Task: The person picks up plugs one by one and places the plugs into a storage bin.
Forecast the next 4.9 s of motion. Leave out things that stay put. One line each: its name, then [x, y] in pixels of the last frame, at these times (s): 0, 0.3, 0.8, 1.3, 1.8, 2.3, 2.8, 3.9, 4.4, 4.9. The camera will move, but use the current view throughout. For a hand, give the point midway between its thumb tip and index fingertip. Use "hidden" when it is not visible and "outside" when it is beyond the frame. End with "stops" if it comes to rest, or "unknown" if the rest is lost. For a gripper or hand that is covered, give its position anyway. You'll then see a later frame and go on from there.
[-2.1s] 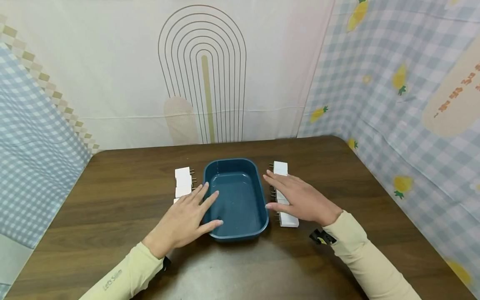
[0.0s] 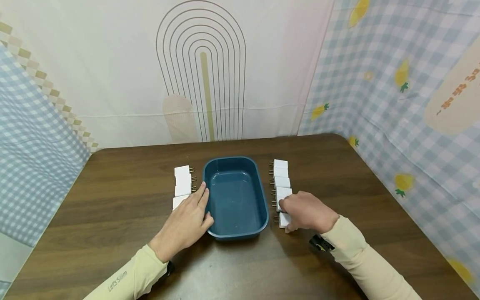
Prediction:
white plug adapter: [286, 220] [286, 220] [287, 216] [286, 209] [283, 201] [265, 203] [256, 210] [252, 216] [252, 217] [251, 220]
right hand: [289, 222] [289, 221] [290, 219] [286, 212] [283, 202] [265, 204] [254, 212] [250, 218] stops

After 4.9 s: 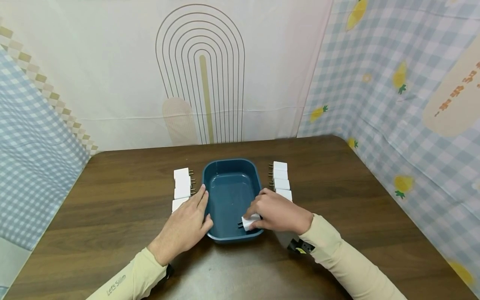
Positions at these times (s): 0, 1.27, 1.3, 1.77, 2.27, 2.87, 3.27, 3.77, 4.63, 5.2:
right hand: [249, 224] [249, 229] [249, 229] [249, 230] [249, 231] [248, 230] [247, 224] [264, 199] [280, 207] [280, 208]

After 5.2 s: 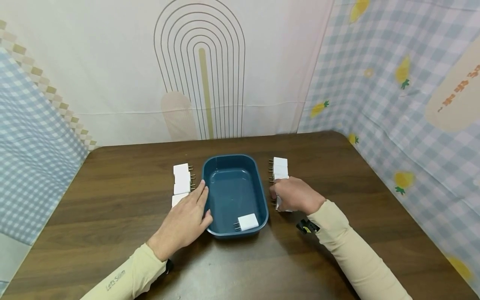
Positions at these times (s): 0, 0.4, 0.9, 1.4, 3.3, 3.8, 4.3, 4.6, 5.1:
white plug adapter: [281, 203] [279, 205] [278, 206] [277, 206] [276, 195] [275, 191] [272, 190] [268, 191] [263, 193]
right hand: [280, 204] [279, 205] [279, 205] [281, 205] [273, 195] [272, 193] [270, 191] [265, 191] [259, 193]

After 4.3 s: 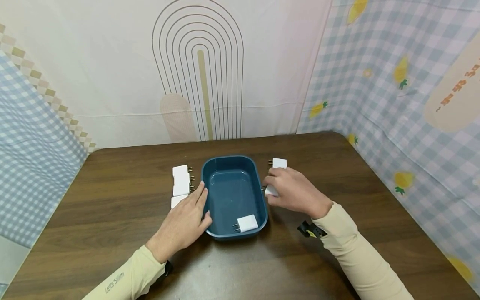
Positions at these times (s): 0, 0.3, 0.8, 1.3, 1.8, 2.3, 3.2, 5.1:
white plug adapter: [271, 191] [268, 191] [262, 194] [256, 197] [252, 199] [249, 202] [248, 205] [247, 209]
right hand: [269, 192] [264, 192] [259, 194] [250, 197] [247, 200] [243, 202] [243, 205] [243, 214]

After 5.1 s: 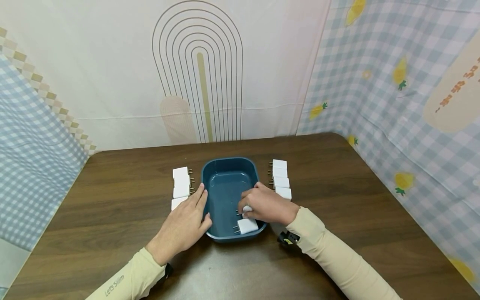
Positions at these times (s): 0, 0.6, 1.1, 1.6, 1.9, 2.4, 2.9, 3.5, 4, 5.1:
right hand: [243, 216] [243, 215] [240, 212] [243, 200] [247, 194] [255, 184] [270, 181] [278, 192] stops

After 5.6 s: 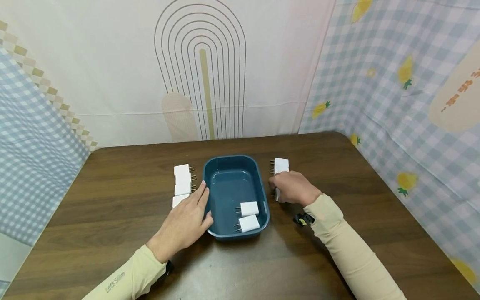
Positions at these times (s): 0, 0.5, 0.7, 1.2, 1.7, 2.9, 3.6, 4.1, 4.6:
white plug adapter: [279, 194] [278, 195] [278, 195] [276, 194] [275, 193] [274, 186] [271, 182] [270, 180] [266, 182]
right hand: [278, 194] [279, 195] [278, 195] [275, 194] [274, 193] [272, 187] [270, 182] [268, 180] [262, 181]

